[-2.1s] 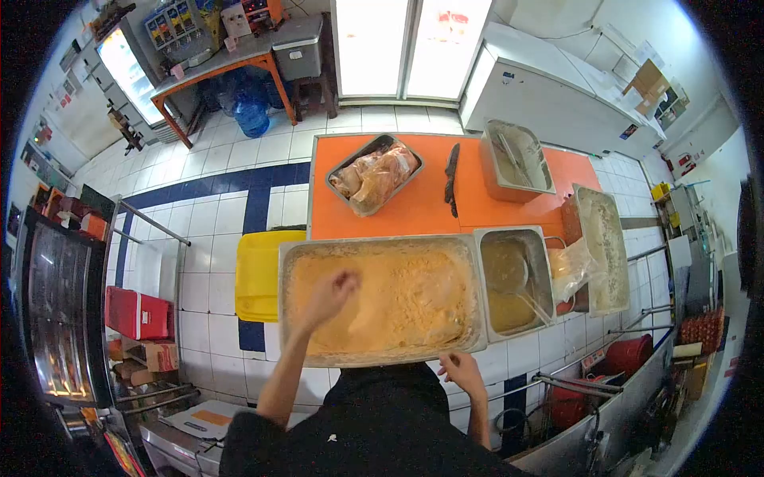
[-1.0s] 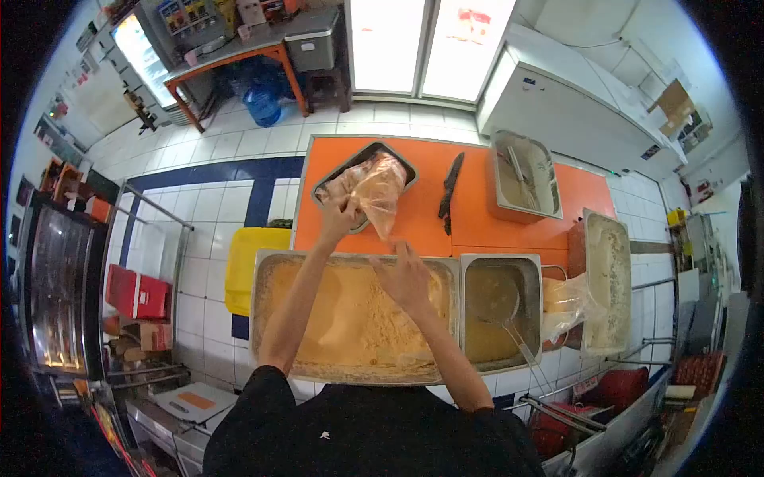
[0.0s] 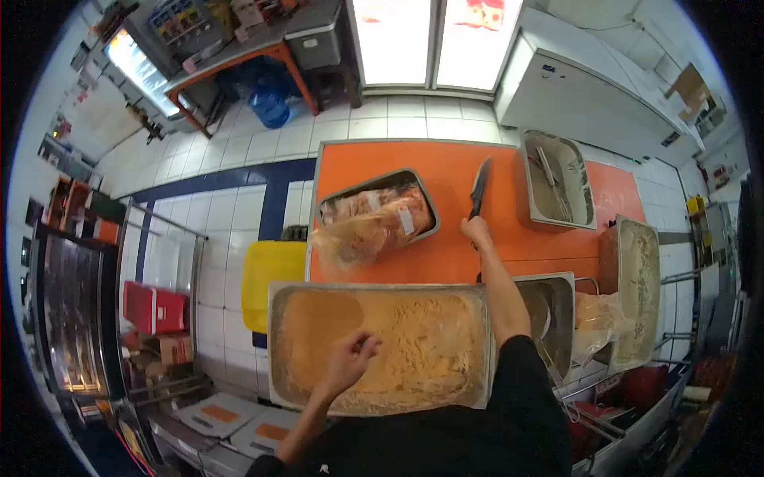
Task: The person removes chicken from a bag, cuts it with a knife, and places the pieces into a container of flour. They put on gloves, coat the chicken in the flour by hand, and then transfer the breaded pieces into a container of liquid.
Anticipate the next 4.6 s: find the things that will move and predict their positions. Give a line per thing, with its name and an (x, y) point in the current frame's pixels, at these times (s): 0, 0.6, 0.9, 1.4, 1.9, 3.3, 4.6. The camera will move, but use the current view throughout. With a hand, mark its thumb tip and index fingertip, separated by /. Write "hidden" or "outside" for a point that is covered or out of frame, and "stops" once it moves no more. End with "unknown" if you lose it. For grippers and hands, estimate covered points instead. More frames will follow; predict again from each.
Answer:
clear plastic bag of raw chicken: (364, 236) (364, 236) (358, 236) (407, 197) (406, 199) (433, 200) (331, 380)
large black knife: (479, 193) (292, 243) (256, 308) (311, 289) (392, 211) hidden (380, 227)
left hand: (374, 339)/(375, 340) (314, 310)/(318, 295) (259, 337)/(259, 323) (292, 332)/(289, 320) (366, 252)/(357, 242) (445, 206)/(443, 185) (298, 375)/(327, 375)
right hand: (465, 220)/(473, 230) (347, 327)/(350, 309) (314, 269)/(332, 258) (416, 194)/(421, 184) (408, 206)/(411, 188) (451, 150)/(447, 150) (374, 396)/(369, 373)

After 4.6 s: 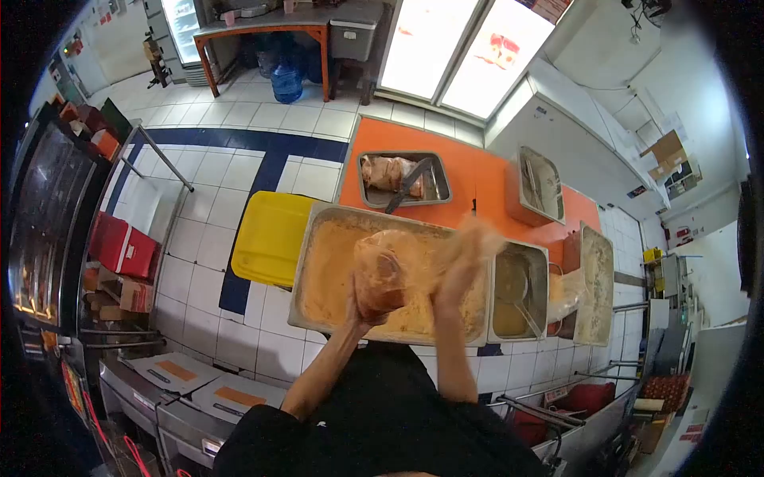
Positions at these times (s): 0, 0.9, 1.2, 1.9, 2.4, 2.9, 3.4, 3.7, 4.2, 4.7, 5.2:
clear plastic bag of raw chicken: (394, 270) (392, 284) (402, 274) (398, 270) (441, 275) (340, 245) (238, 253) (216, 258) (232, 225) hidden hidden
yellow bin lid: (271, 238) (271, 238) (271, 238) (271, 238) (271, 238) (271, 238) (281, 236) (286, 209) (305, 220) (268, 226) (268, 226)
left hand: (352, 272)/(384, 271) (405, 260)/(395, 267) (410, 246)/(399, 241) (394, 239)/(382, 267) (428, 327)/(431, 317) (248, 234)/(247, 234) (247, 220)/(245, 226) (264, 197)/(264, 198) (293, 212)/(292, 210) (282, 221)/(282, 215) (463, 299)/(467, 286)
right hand: (473, 237)/(461, 230) (390, 298)/(385, 302) (403, 297)/(395, 299) (403, 292)/(387, 293) (450, 278)/(429, 277) (350, 258)/(362, 245) (249, 270)/(263, 260) (231, 282)/(238, 276) (246, 238)/(257, 237) (246, 325)/(248, 317) (455, 372)/(457, 364)

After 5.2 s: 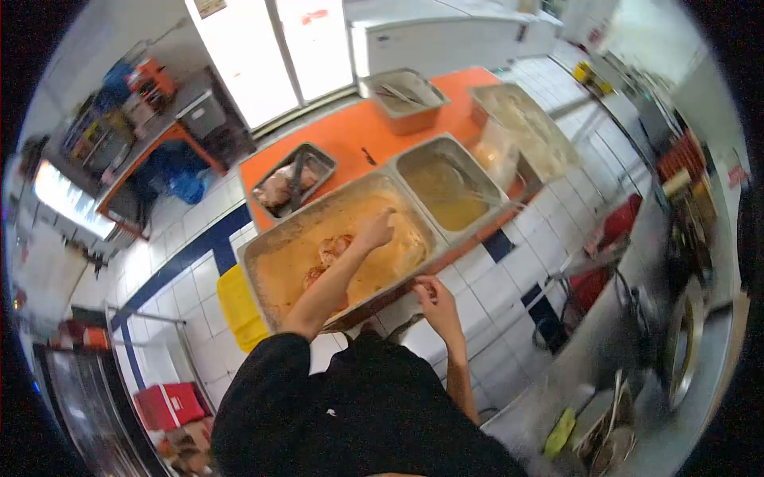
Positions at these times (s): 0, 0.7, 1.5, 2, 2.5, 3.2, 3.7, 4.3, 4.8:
clear plastic bag of raw chicken: (284, 185) (284, 185) (280, 189) (307, 189) (328, 187) (329, 152) (308, 176) (340, 282) (335, 273)
large black knife: (297, 179) (297, 171) (270, 229) (278, 207) (291, 202) (291, 194) (256, 167) (274, 270) (273, 268)
shallow steel tray: (295, 181) (295, 181) (295, 181) (314, 163) (284, 171) stops
left hand: (393, 226)/(389, 214) (299, 189)/(294, 201) (289, 254)/(293, 265) (296, 229)/(303, 238) (311, 224)/(318, 233) (314, 214)/(321, 223) (280, 192)/(287, 189) (298, 277)/(305, 280) (301, 277)/(304, 281)
right hand: (418, 287)/(417, 280) (398, 227)/(396, 226) (287, 195)/(266, 177) (319, 188)/(305, 175) (309, 207)/(296, 193) (331, 127)/(328, 128) (307, 116)/(301, 121) (309, 252)/(313, 246) (323, 279)/(320, 269)

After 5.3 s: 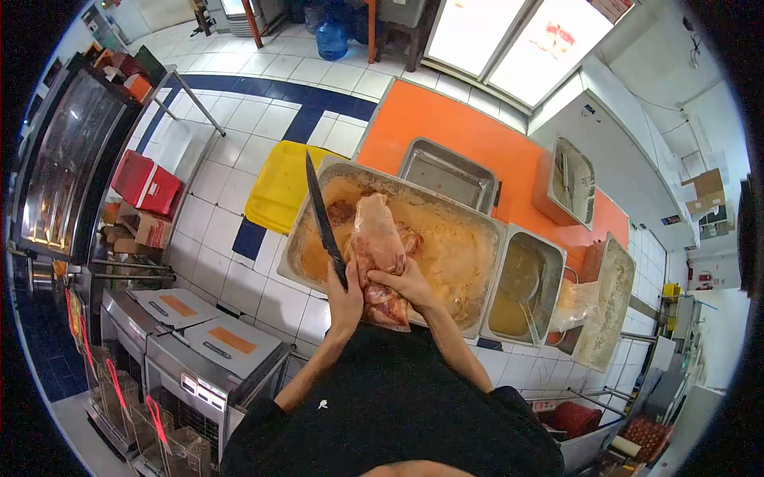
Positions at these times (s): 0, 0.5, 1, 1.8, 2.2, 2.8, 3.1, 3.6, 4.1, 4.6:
clear plastic bag of raw chicken: (380, 260) (379, 276) (450, 191) (431, 181) stops
large black knife: (323, 221) (329, 226) (284, 226) (427, 183) (449, 169) (424, 167) stops
left hand: (351, 262)/(347, 257) (358, 272)/(352, 271) (318, 270)/(319, 266) (417, 205)/(405, 189) (427, 164)/(425, 148) (428, 259)/(426, 246) (412, 272)/(417, 244) (396, 260)/(398, 259) (406, 249)/(411, 243) (414, 246)/(434, 229)
right hand: (372, 276)/(375, 256) (380, 269)/(381, 266) (457, 195)/(455, 196) (499, 268)/(498, 265) (472, 296)/(478, 287) (428, 290)/(440, 281) (425, 268)/(434, 262) (399, 285)/(401, 276) (415, 260)/(424, 262) (387, 282)/(395, 276)

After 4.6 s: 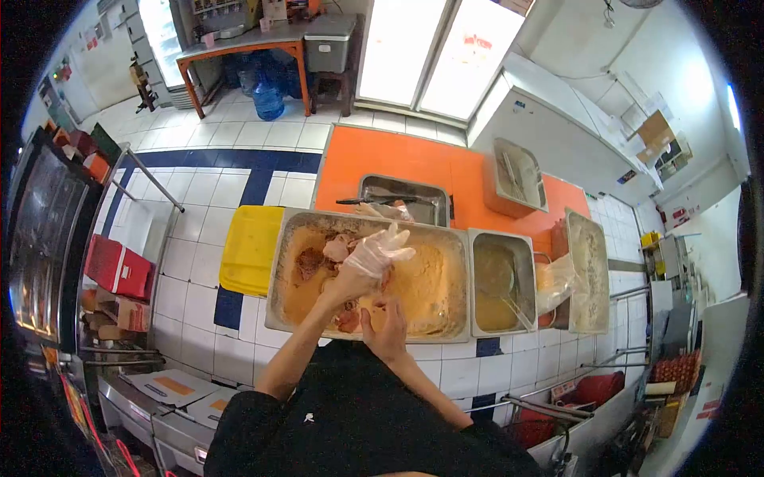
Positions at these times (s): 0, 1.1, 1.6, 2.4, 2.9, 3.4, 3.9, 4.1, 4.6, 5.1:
yellow bin lid: (252, 249) (252, 249) (252, 249) (252, 249) (252, 249) (252, 249) (252, 249) (252, 249) (260, 248) (234, 229)
flour-dusted plastic glove: hidden (432, 314) (431, 314) (393, 279) (387, 267) (386, 258) (369, 271) (336, 267) (215, 298) (212, 309)
left hand: (385, 270)/(399, 249) (369, 243)/(384, 238) (374, 271)/(377, 267) (369, 272)/(378, 266) (358, 247)/(381, 248) (366, 252)/(371, 250) (337, 281)/(338, 273) (250, 263)/(255, 259) (235, 255)/(229, 251) (232, 230)/(234, 226)
right hand: (369, 306)/(375, 298) (352, 318)/(362, 320) (426, 319)/(426, 313) (418, 279)/(412, 278) (408, 267)/(396, 267) (415, 262)/(401, 253) (374, 269)/(375, 260) (340, 266)/(346, 258) (221, 300)/(227, 294) (209, 307)/(214, 305)

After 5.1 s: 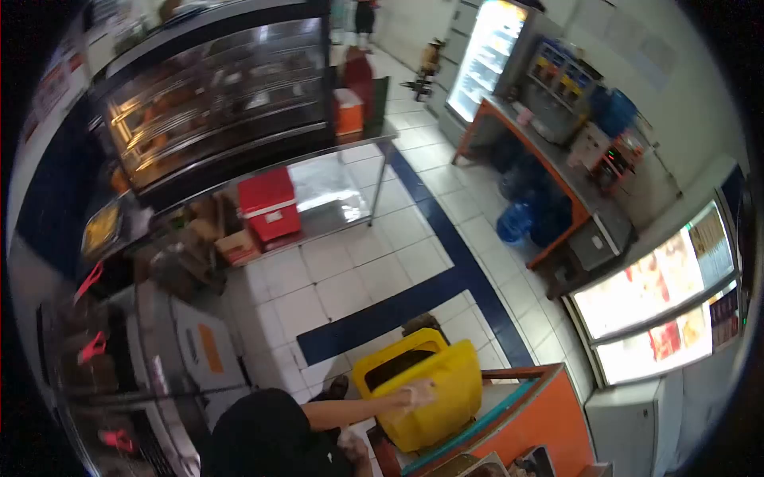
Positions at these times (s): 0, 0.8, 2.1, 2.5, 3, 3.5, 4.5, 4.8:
yellow bin lid: (432, 394) (417, 368) stops
clean clear plastic glove: hidden hidden outside (153, 98) (134, 148) (185, 135) outside outside
left hand: (432, 396)/(433, 386) (242, 246)/(247, 242) (175, 3)/(174, 6) (142, 116)/(148, 117) (131, 151)/(136, 155) (180, 146)/(185, 144) (345, 471)/(352, 470) outside
right hand: (346, 431)/(349, 428) (297, 214)/(299, 217) outside (155, 109)/(157, 110) (134, 148)/(137, 147) (181, 140)/(184, 145) outside outside

